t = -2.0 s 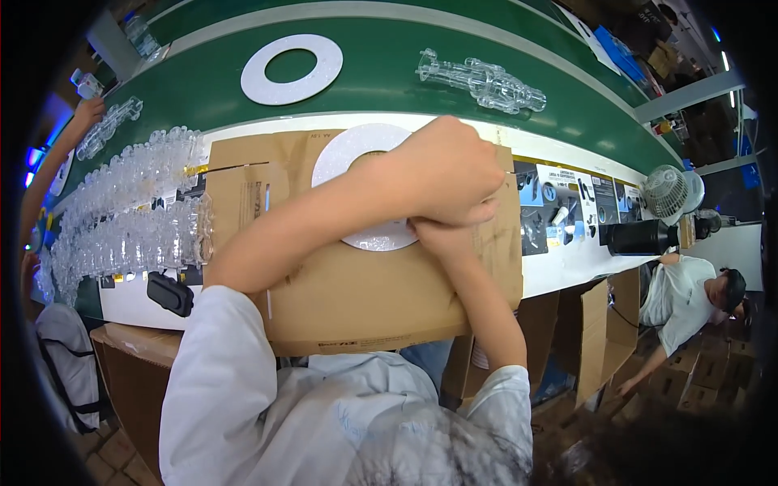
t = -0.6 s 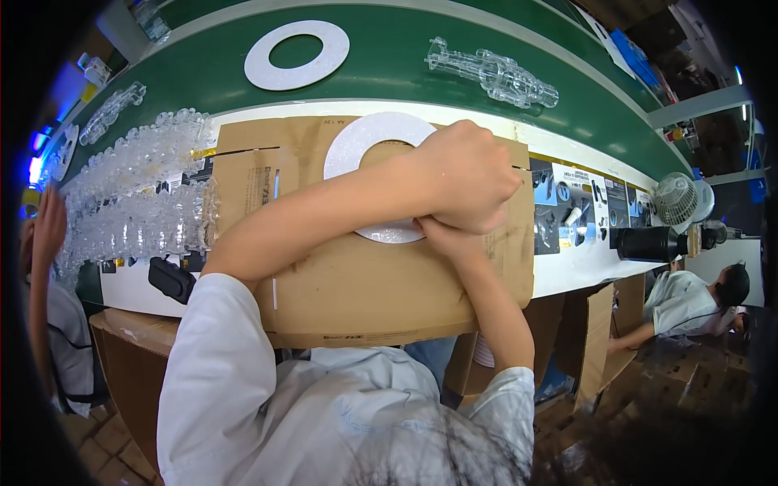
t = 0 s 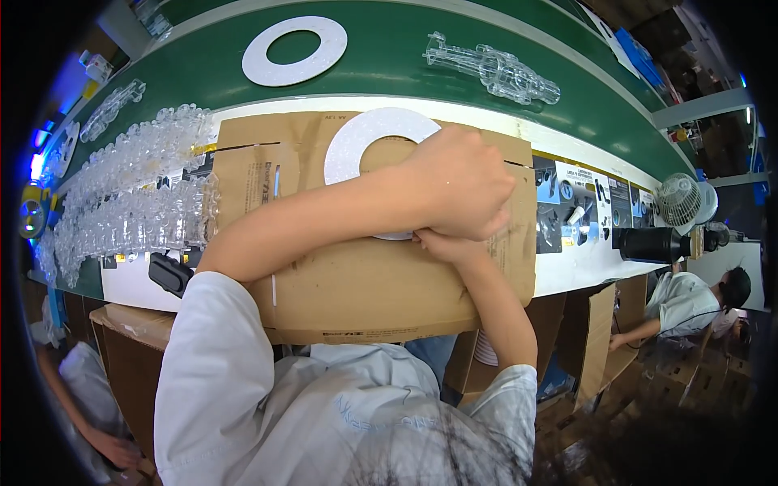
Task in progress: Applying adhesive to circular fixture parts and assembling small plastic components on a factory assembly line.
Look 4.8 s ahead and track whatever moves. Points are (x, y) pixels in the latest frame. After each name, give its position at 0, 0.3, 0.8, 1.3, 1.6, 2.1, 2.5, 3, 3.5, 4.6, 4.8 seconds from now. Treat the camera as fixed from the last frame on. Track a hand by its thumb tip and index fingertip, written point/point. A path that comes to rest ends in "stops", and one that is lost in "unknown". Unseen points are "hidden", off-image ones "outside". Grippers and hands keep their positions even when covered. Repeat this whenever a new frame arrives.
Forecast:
black glue bottle: hidden hidden hidden hidden hidden (489, 211) (517, 199) hidden hidden hidden hidden
left hand: (486, 206)/(462, 190) (485, 204)/(461, 191) (492, 212)/(468, 194) (526, 226)/(507, 208) (511, 216)/(500, 206) (543, 199)/(528, 192) (547, 214)/(537, 201) (527, 212)/(512, 190) (510, 197)/(492, 186) stops
right hand: (406, 224)/(406, 188) (407, 224)/(406, 191) (402, 221)/(404, 180) (442, 267)/(448, 230) (399, 203)/(410, 165) (426, 207)/(436, 171) (436, 208)/(460, 165) (432, 212)/(450, 169) (440, 202)/(454, 164) (444, 200)/(453, 163) (448, 199)/(464, 162)

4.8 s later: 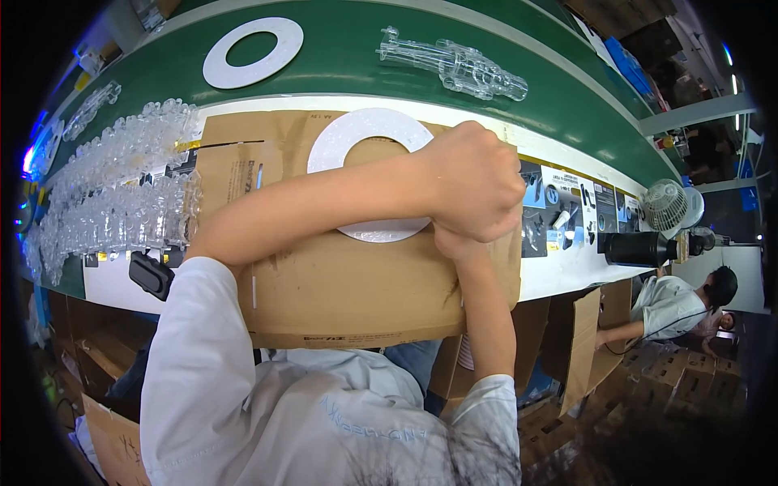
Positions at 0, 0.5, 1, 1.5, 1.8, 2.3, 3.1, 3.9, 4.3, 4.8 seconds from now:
left hand: (499, 199)/(482, 188) (495, 201)/(477, 190) (497, 205)/(474, 190) (496, 197)/(474, 188) (493, 194)/(474, 187) (524, 204)/(513, 191) (511, 174)/(496, 165) (511, 178)/(497, 170) (520, 185)/(505, 177) (521, 179)/(503, 173)
right hand: (436, 203)/(453, 166) (420, 215)/(429, 176) (423, 215)/(431, 179) (428, 215)/(434, 183) (427, 214)/(432, 182) (445, 191)/(473, 160) (437, 185)/(477, 150) (447, 176)/(476, 153) (452, 177)/(488, 154) (454, 182)/(489, 166)

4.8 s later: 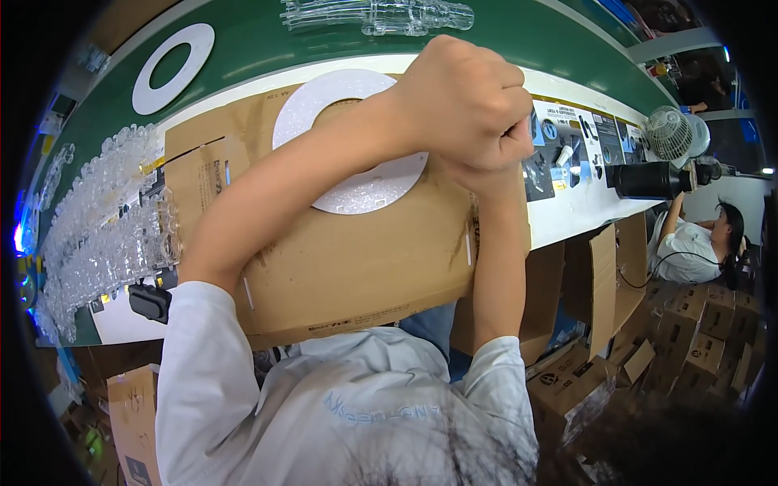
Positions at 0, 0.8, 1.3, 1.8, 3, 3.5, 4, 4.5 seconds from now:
black glue bottle: hidden hidden (498, 133) (519, 111) (488, 126) (483, 123) (477, 129) (471, 132)
left hand: (508, 116)/(485, 111) (515, 119)/(492, 114) (509, 119)/(486, 111) (396, 80)/(379, 59) (511, 117)/(489, 113) (506, 114)/(491, 110) (499, 119)/(480, 114) (496, 117)/(480, 113)
right hand: (434, 132)/(470, 107) (436, 140)/(478, 103) (433, 141)/(470, 103) (482, 106)/(500, 91) (428, 143)/(458, 103) (428, 139)/(458, 104) (420, 150)/(447, 107) (424, 149)/(451, 103)

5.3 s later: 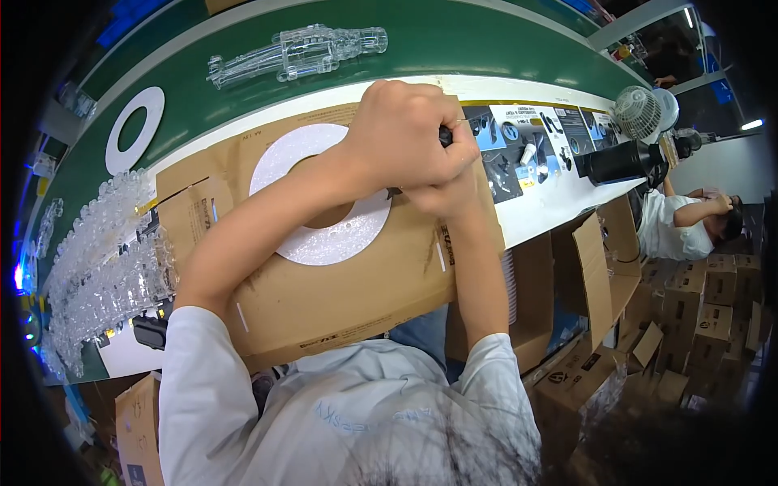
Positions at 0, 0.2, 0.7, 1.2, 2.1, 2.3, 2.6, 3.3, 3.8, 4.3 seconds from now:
black glue bottle: (441, 142) (443, 141) (452, 151) (445, 144) (486, 124) (483, 126) (491, 122) (508, 123) (501, 122) (482, 111)
white flat ring: (320, 193) (320, 193) (320, 193) (320, 193) (320, 193) (320, 193) (320, 193) (335, 182) (411, 43) (412, 43)
clear plastic nutcracker figure: (299, 53) (299, 53) (299, 53) (299, 53) (285, 54) (279, 60) (257, 58) (237, 68) stops
left hand: (455, 135)/(439, 133) (456, 136)/(439, 134) (463, 139)/(445, 138) (458, 134)/(441, 133) (318, 72)/(330, 24) (305, 79)/(319, 30) (272, 84)/(290, 36) (329, 146)/(346, 120) (386, 29)/(392, 21) (378, 73)/(397, 52)
right hand: (394, 173)/(409, 137) (394, 172)/(408, 136) (398, 170)/(414, 144) (396, 166)/(414, 138) (458, 115)/(465, 107) (466, 115)/(470, 109) (466, 111)/(468, 105) (511, 111)/(489, 100) (500, 110)/(476, 101) (487, 103)/(457, 98)

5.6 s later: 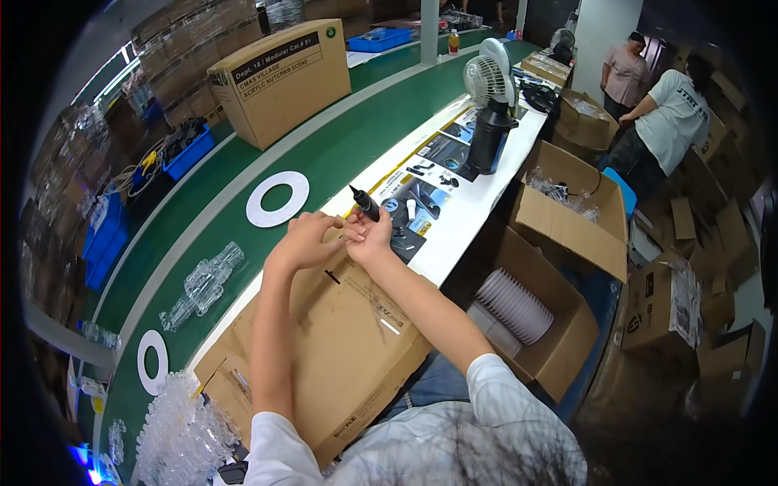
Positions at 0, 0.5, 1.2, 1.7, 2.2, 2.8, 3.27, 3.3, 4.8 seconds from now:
black glue bottle: (368, 205) (401, 206) (404, 210) stops
white flat ring: hidden hidden hidden hidden hidden hidden (473, 287) (472, 285) (522, 312)
left hand: (337, 246)/(337, 230) (332, 248)/(329, 242) (336, 250)/(330, 249) (334, 225)/(320, 231) (469, 263)/(451, 270) (465, 282)/(458, 288) (476, 280)/(461, 290) (475, 280)/(460, 290) (516, 309)/(512, 322)
right hand: (382, 206)/(354, 210) (408, 211)/(385, 212) (417, 216)/(389, 213) (540, 317)/(528, 318) (524, 367)/(524, 367) (496, 361)/(501, 365) (497, 364)/(502, 367) (497, 363)/(502, 366) (554, 325)/(531, 321)

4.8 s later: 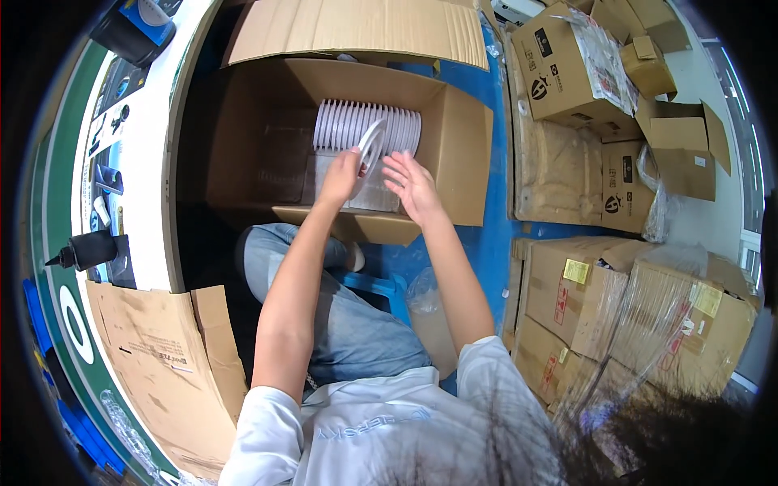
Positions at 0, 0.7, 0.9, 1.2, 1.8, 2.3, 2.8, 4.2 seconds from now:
white flat ring: (367, 146) (386, 165) (360, 152) (346, 140) (362, 115) (353, 129) (362, 122) (353, 137)
white flat ring: (373, 148) (392, 170) (397, 169) (413, 167) (440, 161) (441, 167) (391, 137) (399, 120)
left hand: (354, 150)/(363, 165) (370, 163)/(373, 171) (328, 141)/(347, 152) (323, 130)/(338, 133) (353, 122)/(353, 116) (344, 131)/(347, 124) (353, 144)/(343, 137) (330, 150)/(324, 145)
right hand: (416, 150)/(385, 153) (394, 159)/(393, 156) (409, 164)/(404, 158) (437, 177)/(426, 162) (447, 189)/(434, 157) (432, 187)/(429, 179) (409, 160)/(412, 154) (364, 173)/(377, 168)

